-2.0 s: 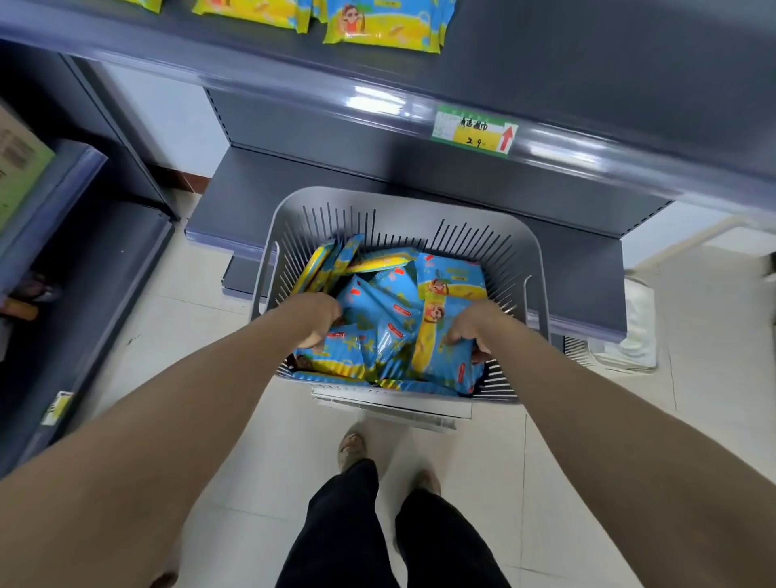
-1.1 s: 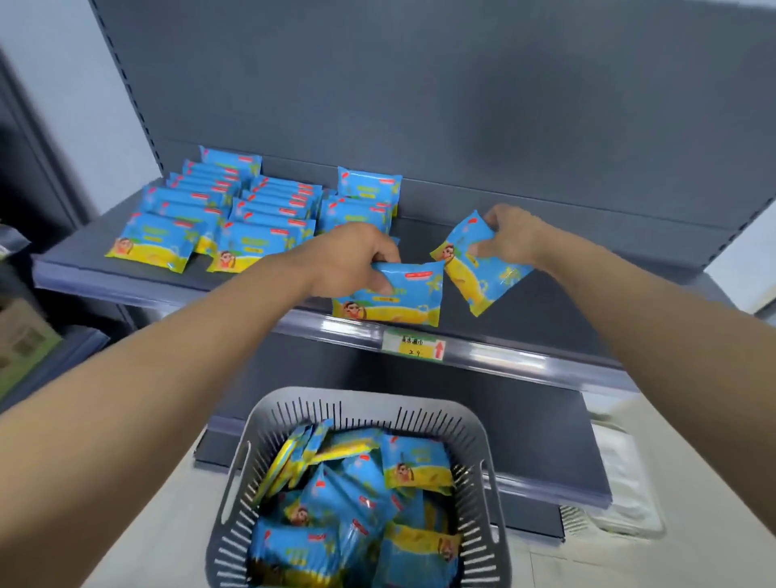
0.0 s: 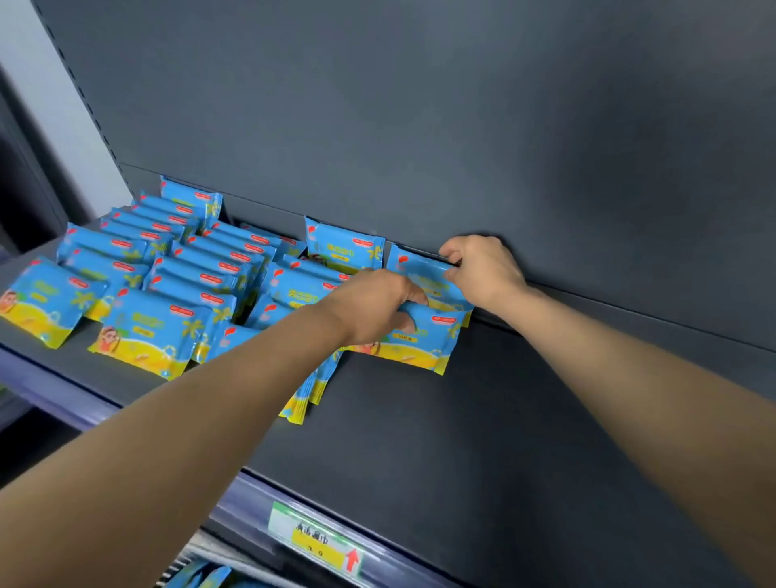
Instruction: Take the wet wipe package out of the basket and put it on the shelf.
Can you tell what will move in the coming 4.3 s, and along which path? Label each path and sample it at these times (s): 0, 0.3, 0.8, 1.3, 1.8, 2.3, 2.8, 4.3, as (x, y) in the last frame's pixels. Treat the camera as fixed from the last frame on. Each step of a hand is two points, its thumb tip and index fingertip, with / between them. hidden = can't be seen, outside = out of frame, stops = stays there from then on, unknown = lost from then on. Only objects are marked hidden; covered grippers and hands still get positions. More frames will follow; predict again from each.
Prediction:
blue and yellow wet wipe pack: (424, 279) (437, 267) (437, 267) (437, 267) hidden hidden hidden hidden
blue and yellow wet wipe pack: (410, 336) (432, 304) (429, 286) stops
blue and yellow wet wipe pack: outside outside outside outside outside outside outside (421, 384)
blue and yellow wet wipe pack: outside outside outside outside outside outside outside (278, 555)
left hand: (413, 323)/(425, 298) (421, 290)/(428, 275) (412, 285)/(424, 246) (230, 369)/(235, 269) outside outside outside (248, 527)/(253, 518)
right hand: (451, 270)/(442, 253) (484, 251)/(466, 244) (480, 271)/(473, 247) (381, 336)/(406, 245) outside outside outside (452, 428)/(469, 342)

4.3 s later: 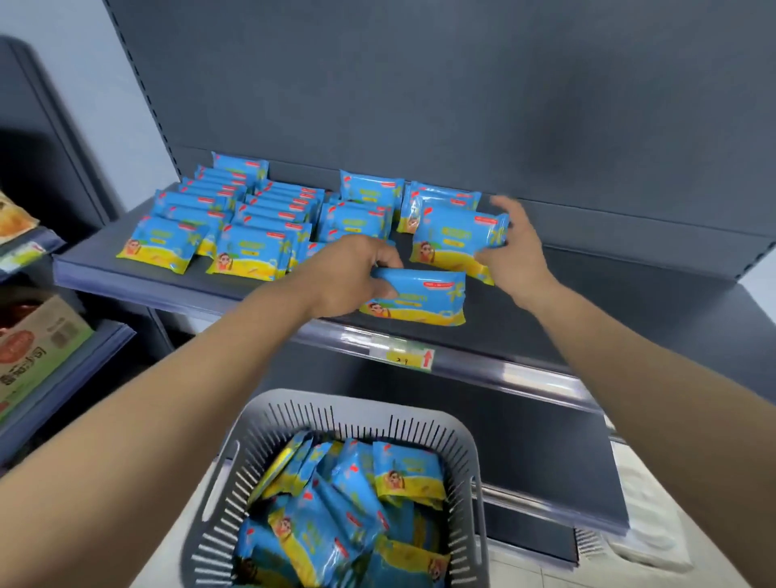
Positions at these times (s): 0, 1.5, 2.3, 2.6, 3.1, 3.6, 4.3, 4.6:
blue and yellow wet wipe pack: (458, 242) (446, 204) (446, 204) (446, 204) hidden hidden hidden hidden
blue and yellow wet wipe pack: (415, 296) (446, 232) (434, 222) stops
blue and yellow wet wipe pack: (359, 479) (359, 479) (359, 479) (359, 479) (359, 479) (353, 483) (381, 447) (434, 340)
blue and yellow wet wipe pack: (342, 509) (342, 509) (342, 509) (342, 509) (342, 509) (334, 516) (322, 496) (382, 409)
left hand: (393, 293)/(396, 286) (434, 223)/(431, 195) (400, 183)/(408, 136) (365, 363)/(374, 316) (307, 492)/(321, 457) (304, 526)/(325, 488) (298, 478)/(315, 460) (357, 402)/(357, 383)
right hand: (482, 259)/(487, 205) (493, 200)/(482, 194) (458, 197)/(464, 151) (413, 342)/(418, 295) (374, 488)/(378, 457) (364, 506)/(372, 508) (390, 438)/(388, 430) (451, 331)/(450, 323)

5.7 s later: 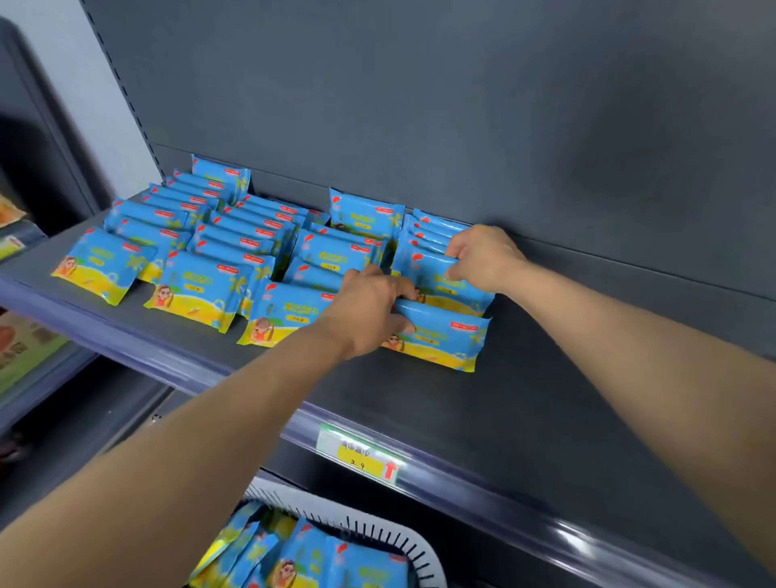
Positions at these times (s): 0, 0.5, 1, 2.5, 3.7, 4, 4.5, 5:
blue and yellow wet wipe pack: (436, 336) (428, 305) (412, 332) (412, 332) (412, 332) (412, 332) hidden hidden
blue and yellow wet wipe pack: (369, 569) (369, 569) (369, 569) (364, 581) (389, 541) (470, 443) (426, 353) (434, 313)
blue and yellow wet wipe pack: hidden hidden hidden outside outside (332, 553) (353, 412) (381, 369)
left hand: (415, 323)/(417, 297) (414, 291)/(416, 253) (380, 275)/(388, 218) outside/(265, 579) outside/(266, 560) (292, 529)/(289, 507) (309, 409)/(312, 383) (345, 364)/(339, 347)
right hand: (451, 275)/(455, 262) (464, 246)/(457, 233) (439, 260)/(457, 212) outside/(368, 548) (366, 528)/(384, 489) (461, 424)/(458, 379) (415, 349)/(415, 316) (431, 306)/(424, 275)

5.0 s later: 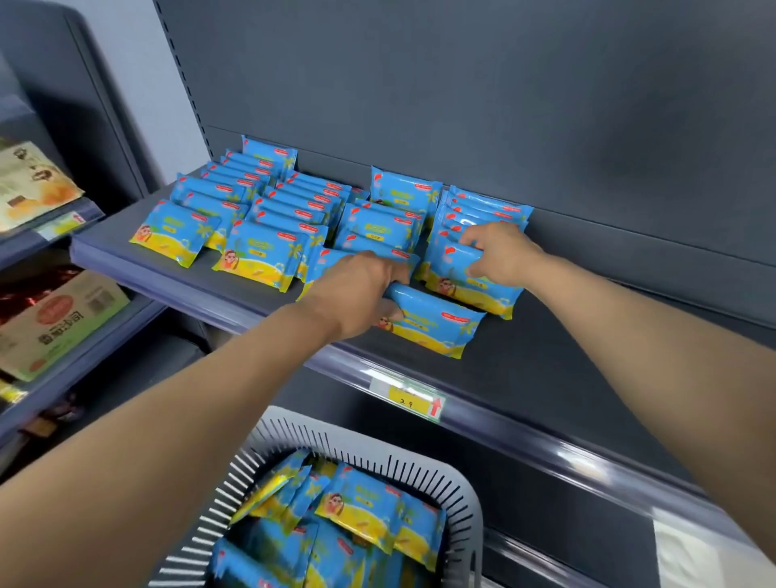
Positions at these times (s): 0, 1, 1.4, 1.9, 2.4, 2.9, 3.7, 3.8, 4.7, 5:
blue and yellow wet wipe pack: (429, 320) (447, 314) (443, 319) stops
blue and yellow wet wipe pack: (361, 506) (361, 506) (361, 506) (361, 506) (361, 506) (355, 504) (365, 520) (363, 518) (530, 315) (631, 269)
blue and yellow wet wipe pack: (272, 486) (272, 486) (272, 486) (272, 486) (272, 486) (285, 492) (280, 492) (282, 494) (398, 387) (544, 335)
left hand: (399, 314)/(397, 297) (436, 275)/(441, 239) (361, 254)/(364, 196) (263, 460)/(266, 406) (253, 509)/(263, 467) (262, 495)/(288, 468) (275, 507)/(289, 459) (274, 514)/(285, 463) (398, 392)/(393, 367) (520, 324)/(538, 310)
right hand: (470, 271)/(463, 244) (492, 247)/(493, 228) (438, 228)/(453, 169) (320, 433)/(336, 380) (353, 505)/(374, 485) (355, 506)/(394, 492) (375, 520)/(378, 493) (377, 512)/(377, 485) (567, 324)/(573, 288) (667, 278)/(675, 250)

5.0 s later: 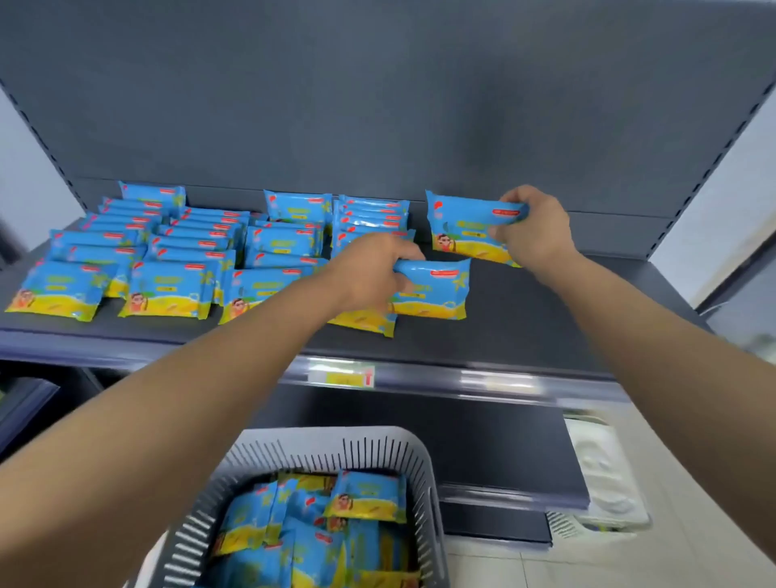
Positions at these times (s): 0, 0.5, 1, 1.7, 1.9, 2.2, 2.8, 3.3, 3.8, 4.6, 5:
blue and yellow wet wipe pack: (474, 228) (480, 229) (459, 220) (457, 201) hidden hidden hidden hidden hidden hidden hidden
blue and yellow wet wipe pack: (428, 289) (473, 271) (457, 243) (442, 229) stops
blue and yellow wet wipe pack: (367, 497) (367, 497) (367, 497) (367, 497) (367, 497) (367, 497) (367, 497) (351, 499) (344, 501) (345, 480) (395, 335)
blue and yellow wet wipe pack: (247, 518) (247, 518) (247, 518) (247, 518) (247, 518) (247, 518) (247, 518) (253, 521) (260, 514) (253, 529) (305, 432)
left hand: (409, 285)/(420, 271) (462, 266)/(470, 253) (444, 233)/(448, 224) (438, 203)/(437, 183) (422, 188)/(421, 162) (376, 186)/(366, 118) (278, 467)/(280, 423) (240, 548)/(246, 515) (237, 522)/(252, 492) (248, 526)/(247, 512) (325, 398)/(311, 406)
right hand: (497, 229)/(497, 208) (492, 218)/(492, 215) (482, 214)/(476, 222) (476, 193)/(474, 181) (452, 186)/(457, 155) (411, 179)/(423, 109) (308, 439)/(311, 401) (347, 510)/(366, 484) (346, 519)/(376, 499) (356, 467)/(356, 458) (421, 328)/(411, 307)

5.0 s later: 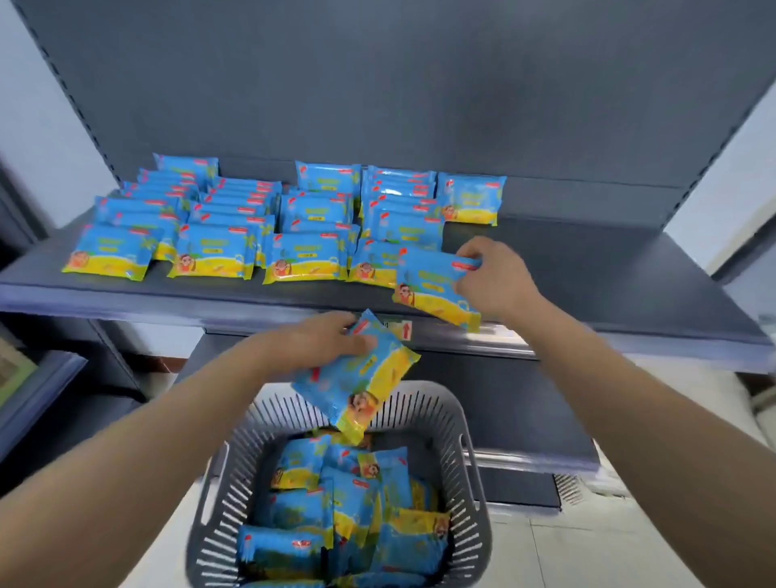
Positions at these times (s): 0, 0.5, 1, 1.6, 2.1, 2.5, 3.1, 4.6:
blue and yellow wet wipe pack: (436, 287) (513, 214) (483, 213) (486, 193) (486, 193) (486, 193) (486, 193) hidden
blue and yellow wet wipe pack: (356, 373) (457, 255) (504, 238) (499, 214) (477, 213) stops
blue and yellow wet wipe pack: (411, 541) (411, 541) (411, 541) (411, 541) (411, 541) (411, 541) (411, 541) (393, 421)
left hand: (376, 341)/(361, 350) (454, 256)/(457, 247) (492, 236)/(494, 230) (484, 206)/(488, 195) (485, 181)/(489, 159) (437, 143)/(444, 106) (330, 368)/(334, 341) (303, 471)/(299, 457)
right hand: (464, 278)/(453, 259) (543, 206)/(534, 190) (503, 203)/(501, 196) (519, 173)/(510, 173) (525, 169)/(519, 160) (478, 135)/(486, 91) (371, 370)/(369, 339) (381, 404)/(376, 374)

